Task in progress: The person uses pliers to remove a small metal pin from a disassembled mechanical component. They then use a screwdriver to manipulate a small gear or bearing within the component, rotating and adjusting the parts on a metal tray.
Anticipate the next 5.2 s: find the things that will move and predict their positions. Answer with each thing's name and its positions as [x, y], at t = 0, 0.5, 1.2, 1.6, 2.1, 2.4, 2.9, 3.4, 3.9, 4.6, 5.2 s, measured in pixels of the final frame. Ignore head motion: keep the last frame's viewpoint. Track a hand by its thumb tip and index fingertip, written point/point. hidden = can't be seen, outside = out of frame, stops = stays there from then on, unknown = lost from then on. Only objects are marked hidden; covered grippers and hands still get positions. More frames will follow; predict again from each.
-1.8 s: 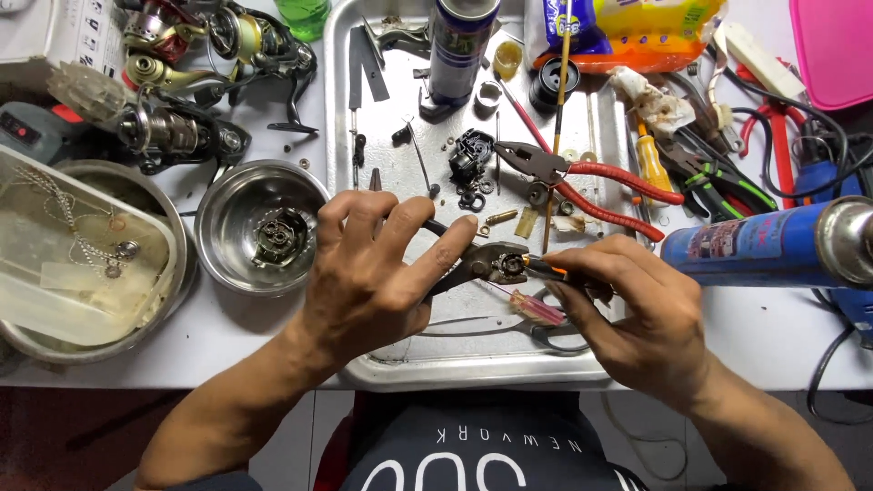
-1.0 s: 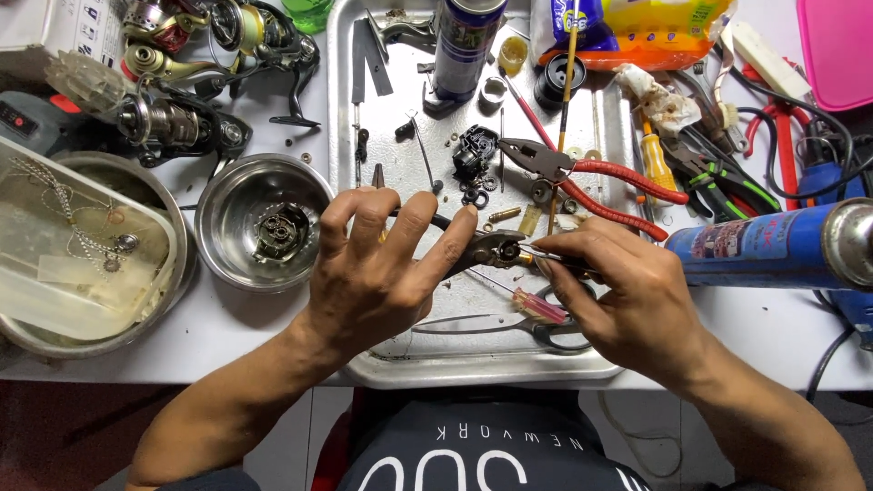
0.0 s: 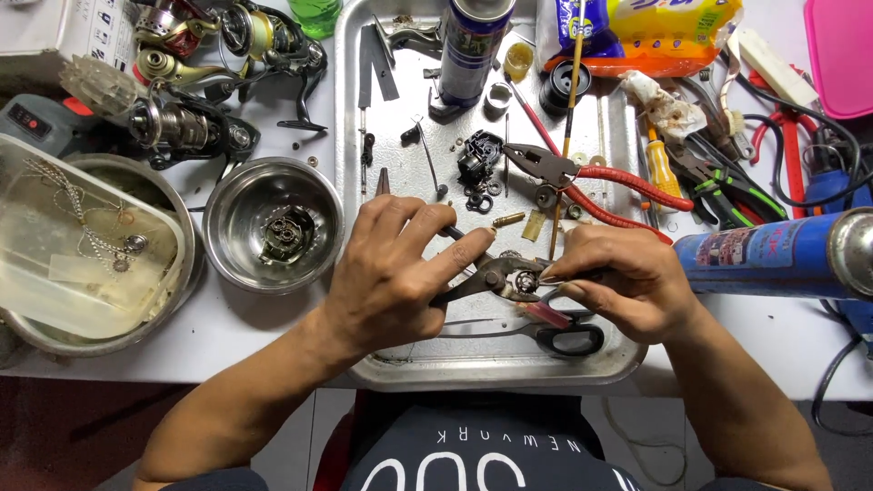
dark cutting pliers: [472, 276] [472, 270] [464, 255] [465, 245] [462, 231] [458, 235] [471, 254] [468, 249] [469, 254] [474, 258] [463, 243]
small metal bearing: [524, 281] [521, 277] [515, 255] [512, 243] [502, 224] [505, 234] [516, 259] [512, 252] [514, 255] [517, 259] [506, 238]
metal tweezers: [567, 277] [571, 283] [561, 266] [550, 256] [522, 295] [585, 245] [568, 280] [557, 270] [540, 271] [559, 282] [524, 256]
left hand: [425, 282]/[482, 231] [435, 236]/[480, 218] [417, 231]/[473, 208] [415, 232]/[468, 202] [412, 217]/[457, 185] [401, 233]/[451, 190] [406, 228]/[473, 210] [413, 221]/[471, 204] [408, 229]/[473, 209] [433, 225]/[477, 215] [411, 235]/[456, 200]
right hand: [566, 288]/[550, 276] [574, 295]/[559, 277] [557, 279]/[549, 253] [546, 268]/[544, 248] [521, 303]/[515, 283] [574, 252]/[571, 234] [561, 287]/[557, 259] [552, 279]/[549, 261] [546, 284]/[546, 265] [553, 285]/[555, 264] [536, 261]/[529, 246]

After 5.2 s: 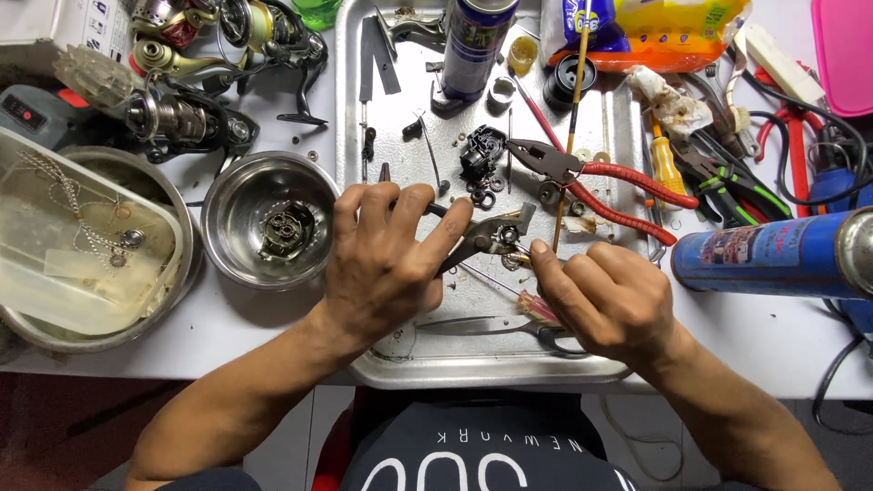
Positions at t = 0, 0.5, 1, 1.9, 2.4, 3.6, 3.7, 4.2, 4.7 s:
dark cutting pliers: [465, 239] [461, 241] [448, 223] [445, 223] [440, 218] [451, 221] [449, 222] [450, 226] [458, 241]
small metal bearing: [509, 235] [507, 239] [493, 218] [490, 216] [486, 211] [493, 214] [492, 214] [492, 219] [504, 239]
metal tweezers: [527, 252] [540, 266] [564, 246] [500, 290] [495, 284] [535, 230] [532, 230] [519, 232] [542, 240]
left hand: [412, 231]/[458, 195] [414, 254]/[459, 204] [400, 233]/[441, 182] [401, 226]/[439, 182] [395, 233]/[435, 180] [395, 211]/[442, 178] [394, 213]/[440, 180] [405, 211]/[443, 184] [412, 248]/[456, 198]
right hand: [539, 258]/[533, 242] [549, 280]/[552, 251] [560, 257]/[561, 236] [518, 287]/[525, 283] [515, 277]/[524, 277] [528, 241]/[535, 221] [527, 242]/[536, 222] [521, 244]/[530, 239] [539, 245]/[531, 249]

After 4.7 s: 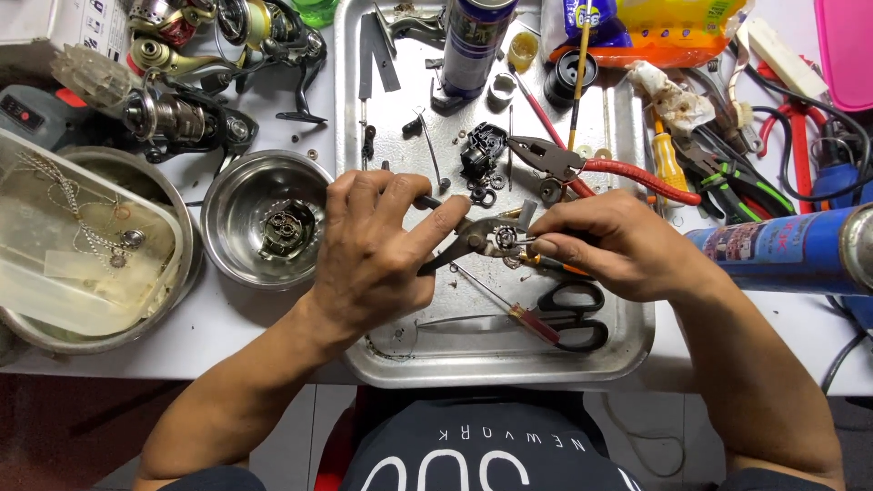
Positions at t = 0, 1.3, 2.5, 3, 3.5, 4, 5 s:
dark cutting pliers: [458, 240] [446, 211] [468, 247] [467, 239] [468, 225] [476, 226] [469, 234]
small metal bearing: [505, 237] [485, 195] [514, 221] [506, 214] [488, 189] stops
metal tweezers: [543, 239] [501, 213] [564, 241] [538, 234] [528, 190] [535, 205] [541, 220]
left hand: [413, 248]/[457, 197] [397, 215]/[431, 179] [432, 283]/[500, 256] [438, 272]/[496, 255] [443, 268]/[501, 232] [456, 267]/[510, 222] [449, 271]/[497, 251]
right hand: [541, 244]/[532, 248] [500, 227]/[517, 236] [568, 251]/[561, 223] [550, 250]/[545, 215] [536, 200]/[531, 176] [527, 203]/[524, 182] [528, 219]/[531, 193]

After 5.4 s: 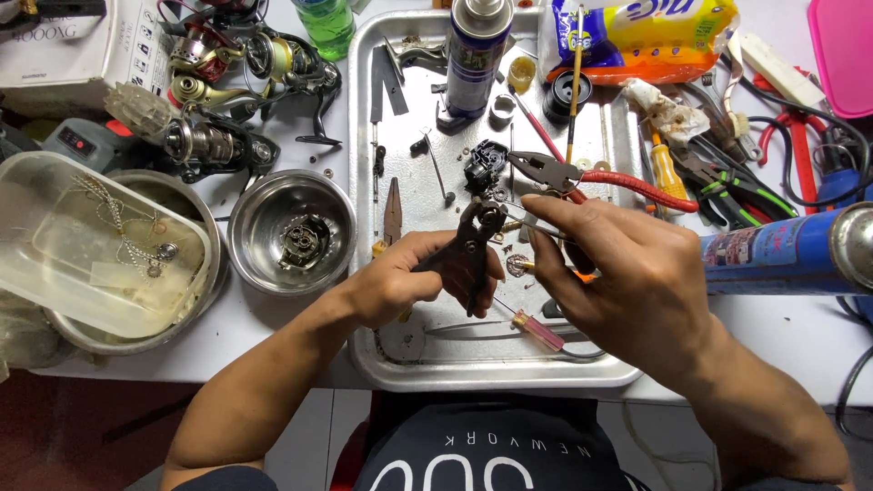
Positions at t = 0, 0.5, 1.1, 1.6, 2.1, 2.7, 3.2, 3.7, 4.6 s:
dark cutting pliers: [468, 248] [470, 252] [474, 271] [458, 237] [414, 222] [427, 235] [416, 225] stops
small metal bearing: [492, 217] [497, 222] [512, 249] [526, 218] [522, 234] [507, 244] [517, 253] [503, 259] [497, 280]
metal tweezers: [537, 228] [541, 232] [555, 243] [567, 214] [560, 231] [547, 241] [543, 260] [551, 264] [539, 278]
left hand: [440, 294]/[500, 276] [442, 293]/[500, 279] [451, 297]/[498, 296] [439, 271]/[486, 254] [423, 230]/[402, 230] [420, 255]/[411, 223] [514, 258]/[528, 241] [492, 262]/[515, 255] [485, 280]/[508, 275]
right hand: [532, 232]/[528, 201] [535, 235]/[528, 207] [550, 258]/[535, 231] [569, 222]/[558, 200] [550, 241]/[540, 223] [537, 243]/[525, 233] [553, 264]/[538, 249] [550, 270]/[542, 238] [545, 285]/[523, 260]

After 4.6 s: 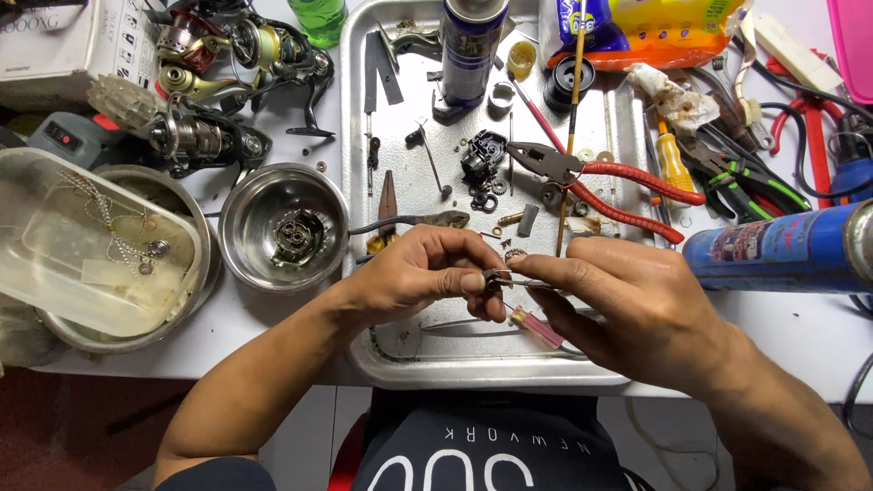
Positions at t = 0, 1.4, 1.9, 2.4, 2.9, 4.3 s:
small metal bearing: [492, 281] [494, 281] [483, 266] [478, 265] [465, 266] [472, 254]
metal tweezers: [535, 281] [522, 287] [535, 275] [528, 276] [498, 273] [493, 259]
left hand: [480, 282]/[503, 275] [499, 297]/[503, 266] [495, 285]/[491, 251] [491, 276]/[490, 254] [480, 279]/[471, 266] [477, 263]/[462, 253]
right hand: [541, 288]/[518, 262] [542, 292]/[520, 281] [543, 285]/[531, 263] [524, 279]/[509, 264] [511, 284]/[489, 278] [499, 267]/[488, 251]

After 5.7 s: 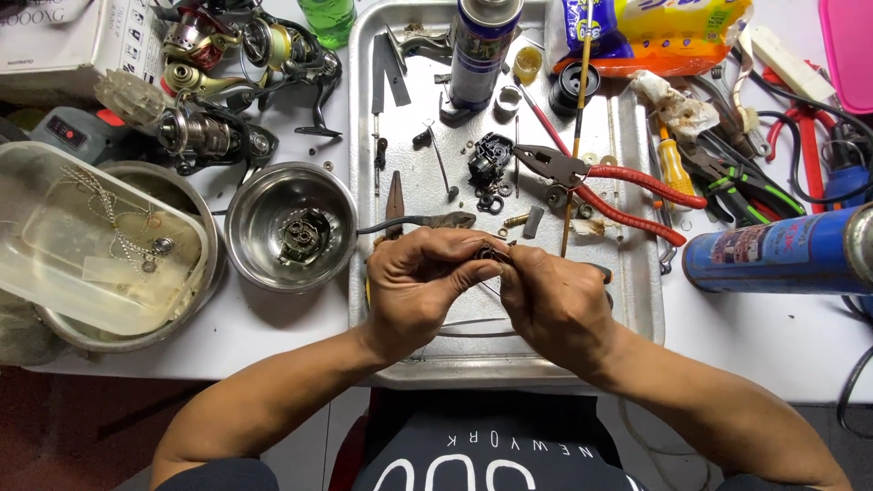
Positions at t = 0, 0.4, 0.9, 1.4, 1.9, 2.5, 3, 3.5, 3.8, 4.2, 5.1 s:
small metal bearing: [487, 254] [483, 246] [484, 254] [484, 251] [453, 217] [459, 206] [471, 223] [482, 237] [485, 240] [490, 240] [478, 236]
metal tweezers: [505, 259] [510, 252] [503, 261] [514, 253] [524, 245] [578, 243] hidden hidden hidden hidden hidden
orange and black screwdriver: [597, 273] [597, 273] [597, 273] [597, 273] [597, 273] [597, 273] [559, 265] [585, 267] [575, 278] [545, 277] [540, 285]
left hand: [498, 269]/[480, 257] [495, 258]/[482, 237] [494, 270]/[480, 251] [492, 265]/[475, 256] [463, 232]/[451, 217] [466, 211]/[454, 199] [474, 230]/[467, 213] [482, 251]/[483, 229] [487, 258]/[484, 230] [491, 260]/[483, 233] [470, 247]/[470, 233]
right hand: [502, 270]/[501, 265] [518, 262]/[510, 263] [506, 267]/[502, 265] [499, 264]/[495, 260] [521, 250]/[519, 236] [583, 244]/[593, 246] [567, 276]/[576, 257] [575, 280]/[580, 249] [556, 287]/[547, 244] [529, 282]/[519, 241] [520, 267]/[501, 238]

